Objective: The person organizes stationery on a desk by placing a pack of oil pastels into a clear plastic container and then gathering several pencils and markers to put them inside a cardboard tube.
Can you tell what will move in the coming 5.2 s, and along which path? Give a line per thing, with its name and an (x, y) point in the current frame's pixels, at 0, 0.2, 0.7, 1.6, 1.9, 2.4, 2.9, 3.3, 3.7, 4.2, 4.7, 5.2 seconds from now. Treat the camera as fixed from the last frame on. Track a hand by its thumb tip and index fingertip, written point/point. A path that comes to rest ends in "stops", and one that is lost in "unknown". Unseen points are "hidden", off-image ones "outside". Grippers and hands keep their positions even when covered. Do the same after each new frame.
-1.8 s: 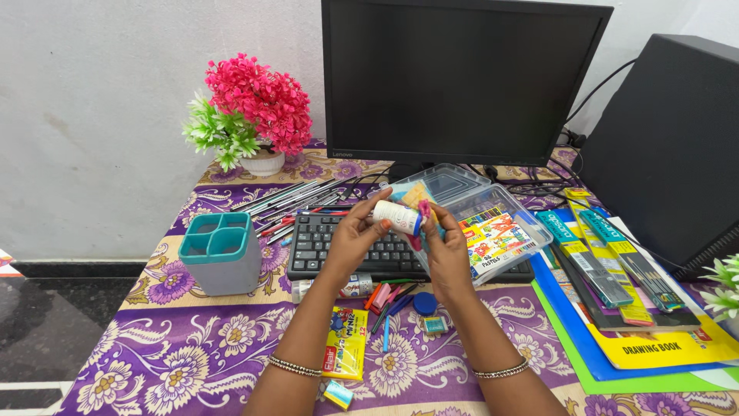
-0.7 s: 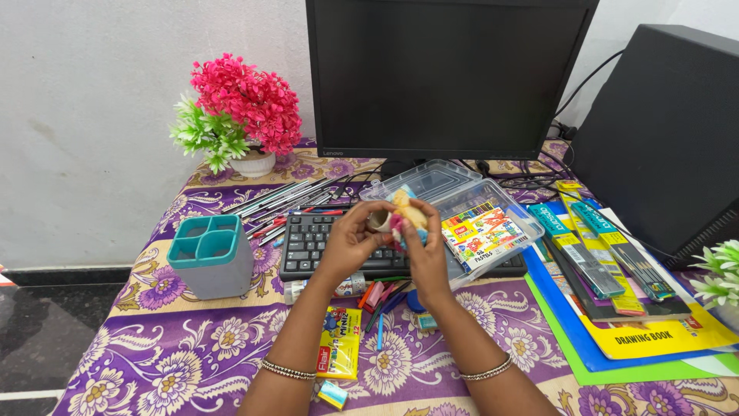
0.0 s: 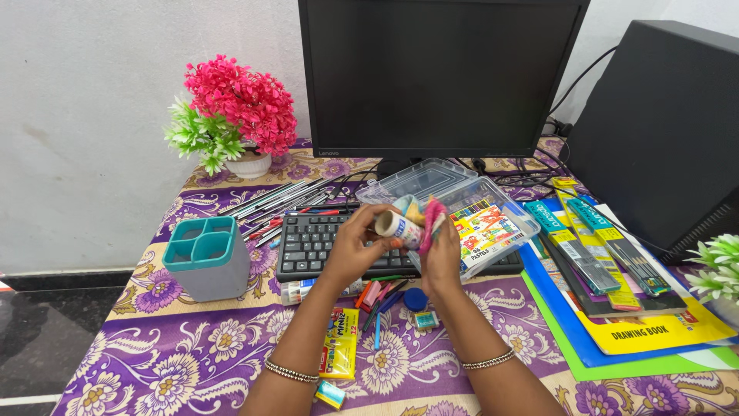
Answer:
white cardboard tube with blue base: (398, 228) (384, 212) (385, 214) (356, 222) (347, 220) (353, 221) (360, 223) (335, 221) (337, 224) (347, 233) (360, 237) (359, 231)
multicoloured cloth: (425, 220) (409, 220) (410, 218) (388, 231) (378, 235) (388, 240) (401, 257) (367, 262) (374, 262) (373, 267) (377, 292) (378, 296)
left hand: (401, 244)/(396, 214) (384, 223)/(377, 198) (376, 215)/(382, 217) (356, 208)/(356, 212) (345, 205)/(348, 212) (351, 206)/(351, 212) (359, 211)/(358, 213) (334, 205)/(335, 209) (336, 210)/(334, 213) (348, 219)/(348, 221) (363, 220)/(359, 225) (363, 219)/(360, 216)
right hand: (448, 215)/(430, 204) (426, 212)/(407, 195) (409, 223)/(408, 213) (387, 231)/(391, 217) (377, 242)/(379, 215) (389, 244)/(395, 230) (395, 225)/(407, 221) (375, 259)/(369, 222) (382, 260)/(370, 227) (378, 258)/(366, 246) (358, 265)/(359, 246) (357, 259)/(356, 250)

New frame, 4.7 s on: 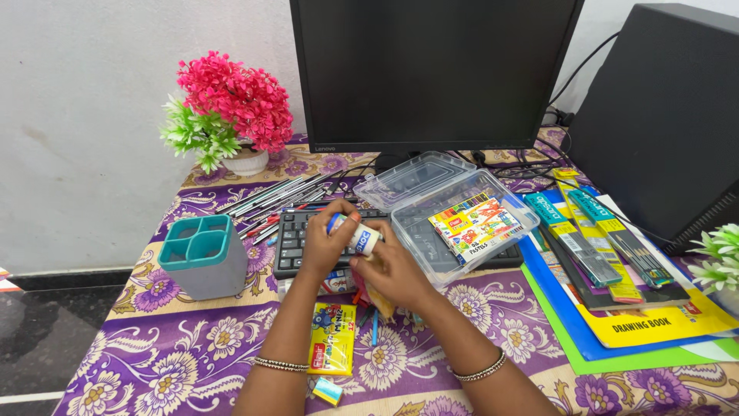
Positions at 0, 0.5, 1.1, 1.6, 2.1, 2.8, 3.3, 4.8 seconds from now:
white cardboard tube with blue base: (354, 233) (354, 228) (362, 230) (366, 223) (371, 216) (371, 215) (371, 219) (375, 231)
multicoloured cloth: (372, 289) (374, 293) (371, 298) (371, 300) (381, 290) (380, 294) (379, 290) (383, 266)
left hand: (357, 216)/(354, 222) (357, 215)/(354, 212) (347, 203)/(362, 218) (353, 210)/(359, 206) (355, 211)/(365, 186) (356, 215)/(362, 192) (360, 215)/(355, 211) (374, 218)/(378, 220)
right hand: (353, 262)/(353, 243) (352, 256)/(352, 246) (358, 255)/(366, 252) (357, 249)/(355, 238) (372, 233)/(361, 229) (372, 237)/(364, 236) (367, 244)/(377, 243) (394, 224)/(397, 222)

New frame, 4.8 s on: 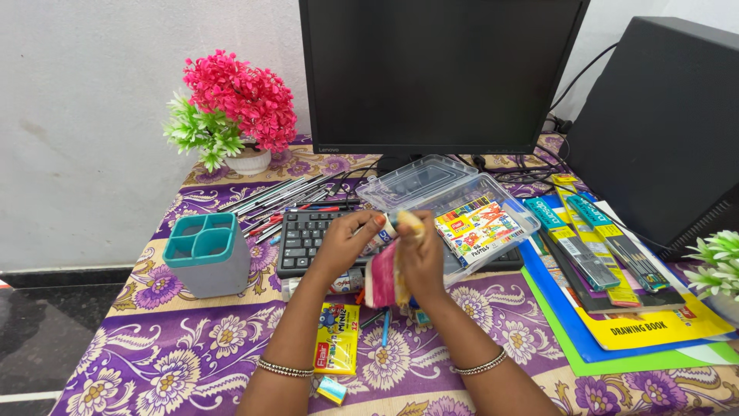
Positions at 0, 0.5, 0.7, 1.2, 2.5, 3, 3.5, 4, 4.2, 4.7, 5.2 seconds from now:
white cardboard tube with blue base: (382, 231) (385, 219) (391, 228) (397, 228) (405, 221) (403, 224) (392, 208) (395, 218) (368, 219) (345, 217) (362, 230)
multicoloured cloth: (390, 266) (399, 219) (401, 254) (409, 260) (417, 252) (421, 244) (400, 234) (434, 226) (404, 235) (375, 235) (380, 262)
left hand: (382, 219)/(385, 220) (388, 221)/(380, 221) (393, 230)/(385, 227) (394, 235)/(386, 225) (387, 214)/(390, 219) (403, 227)/(407, 222) (381, 213)/(386, 212) (380, 217)/(394, 206) (360, 210)/(371, 201) (334, 198)/(339, 203) (361, 207)/(360, 211)
right hand: (402, 225)/(404, 222) (403, 232)/(405, 207) (418, 226)/(403, 214) (423, 206)/(390, 216) (444, 209)/(414, 214) (445, 217)/(417, 214) (401, 221)/(394, 198) (440, 207)/(447, 200) (404, 219)/(401, 213) (370, 243)/(369, 219) (360, 264)/(367, 239)

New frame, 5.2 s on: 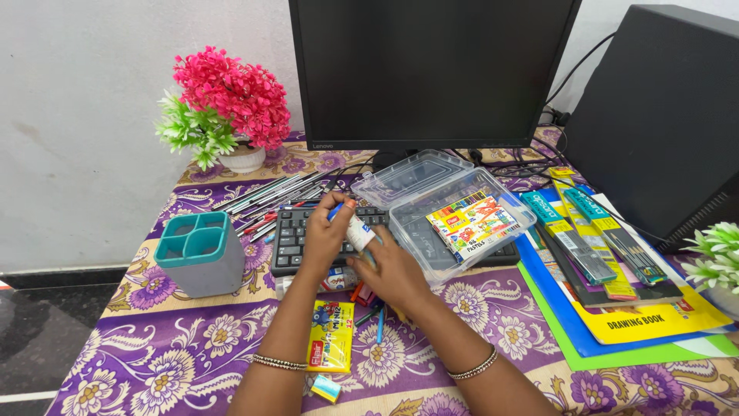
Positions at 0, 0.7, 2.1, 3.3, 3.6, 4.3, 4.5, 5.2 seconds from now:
white cardboard tube with blue base: (353, 228) (363, 220) (375, 208) (368, 220) (366, 211) (361, 206) (363, 208) (373, 217)
multicoloured cloth: (372, 260) (379, 251) (394, 279) (400, 250) (399, 222) (382, 235) (388, 243) (405, 254)
left hand: (352, 204)/(352, 208) (348, 203)/(355, 205) (359, 209)/(360, 184) (372, 226)/(372, 220) (369, 212)/(371, 203) (359, 206)/(372, 208) (365, 209)/(369, 201) (379, 227)/(376, 204)
right hand: (351, 262)/(358, 236) (363, 244)/(363, 236) (377, 226)/(371, 227) (376, 225)/(386, 225) (395, 218)/(406, 191) (382, 229)/(379, 209) (388, 222)/(389, 209) (411, 262)/(406, 244)

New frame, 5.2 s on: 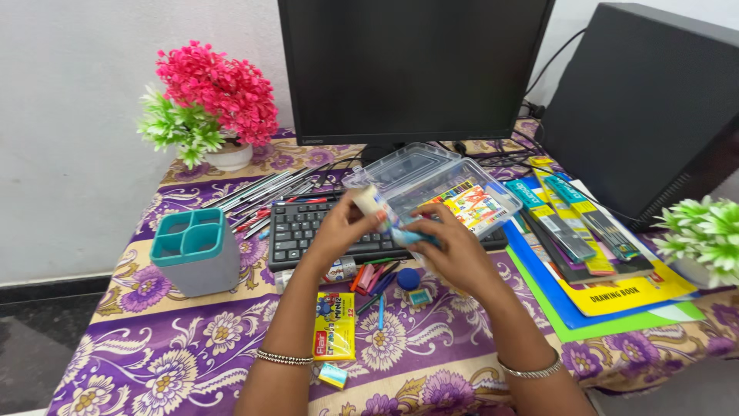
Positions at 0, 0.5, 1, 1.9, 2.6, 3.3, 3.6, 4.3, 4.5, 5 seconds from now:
white cardboard tube with blue base: (373, 206) (392, 235) (359, 221) (361, 228) (345, 226) (356, 233) (362, 233) (349, 225) stops
multicoloured cloth: (413, 236) (470, 299) (484, 282) stops
black colour pencil: (367, 304) (367, 304) (366, 306) (378, 228) hidden hidden hidden hidden hidden hidden
light blue colour pencil: (381, 313) (381, 313) (381, 313) (381, 313) (381, 314) (379, 237) (378, 237) hidden hidden hidden
orange colour pencil: (358, 277) (358, 277) (358, 277) (358, 277) (358, 277) (358, 277) (358, 277) (353, 282) (354, 279) (372, 235)
left hand: (380, 215)/(375, 194) (401, 255)/(399, 226) (363, 243)/(366, 213) (361, 248)/(367, 216) (347, 245)/(353, 215) (355, 253)/(364, 222) (362, 255)/(370, 225) (350, 246)/(354, 215) (352, 247)/(357, 217) (353, 249)/(359, 218)
right hand: (414, 246)/(408, 230) (442, 301)/(441, 279) (377, 310)/(371, 300) (391, 235)/(379, 225) (389, 325)/(379, 316) (391, 236)/(381, 227) (389, 238)/(393, 232) (357, 290)/(349, 283) (354, 292)/(351, 284) (393, 243)/(370, 230)

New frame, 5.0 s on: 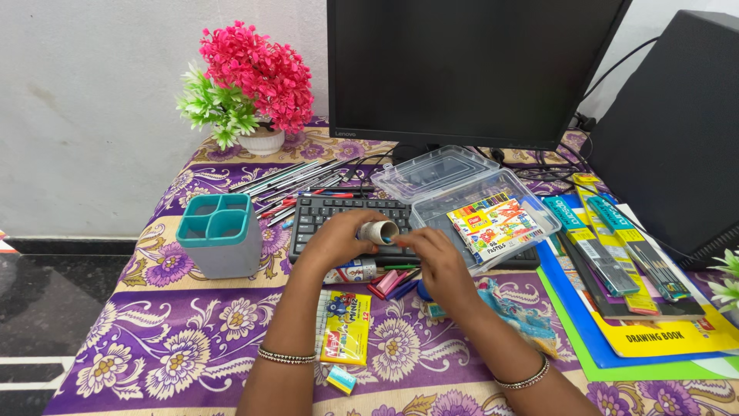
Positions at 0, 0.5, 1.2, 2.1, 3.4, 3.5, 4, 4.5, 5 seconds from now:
red colour pencil: (378, 288) (378, 288) (385, 284) (394, 246) hidden hidden hidden hidden hidden
dark red colour pencil: (376, 292) (376, 292) (376, 292) (376, 292) (390, 283) (391, 283) (400, 257) (410, 239) (405, 242)
right hand: (420, 253)/(397, 237) (416, 248)/(411, 240) (403, 279)/(388, 275) (403, 252)/(407, 243) (383, 299)/(384, 287) (383, 298)/(383, 288) (393, 258)/(396, 254) (414, 243)/(404, 233) (409, 251)/(406, 241)

